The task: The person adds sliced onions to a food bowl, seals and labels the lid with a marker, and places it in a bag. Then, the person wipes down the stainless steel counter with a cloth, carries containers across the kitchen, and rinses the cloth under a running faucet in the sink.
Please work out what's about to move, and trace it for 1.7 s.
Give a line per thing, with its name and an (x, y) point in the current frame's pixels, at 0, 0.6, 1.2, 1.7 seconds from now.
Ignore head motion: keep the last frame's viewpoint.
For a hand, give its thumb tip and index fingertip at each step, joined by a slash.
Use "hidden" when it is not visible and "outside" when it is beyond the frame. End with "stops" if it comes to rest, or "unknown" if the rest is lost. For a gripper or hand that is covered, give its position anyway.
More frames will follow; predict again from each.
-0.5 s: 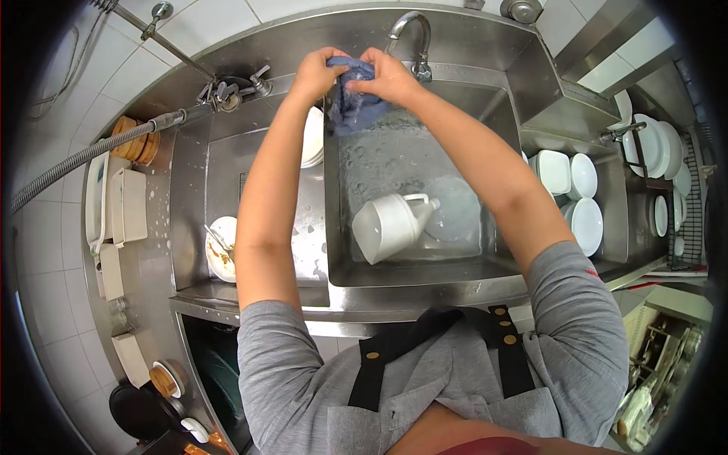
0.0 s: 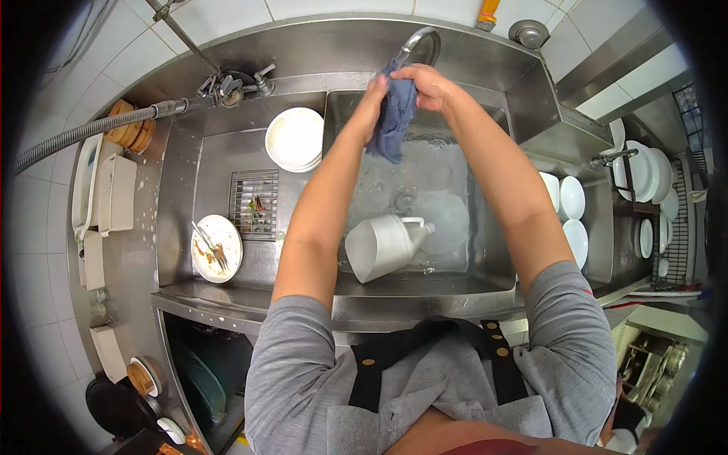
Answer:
blue cloth: (394, 114) (403, 116) (390, 107) (376, 101)
left hand: (383, 83)/(388, 80) (441, 128)/(422, 103) (387, 71)/(378, 79) (356, 61)/(357, 66)
right hand: (393, 73)/(385, 78) (409, 90)/(383, 99) (395, 90)/(392, 92) (378, 104)/(382, 98)

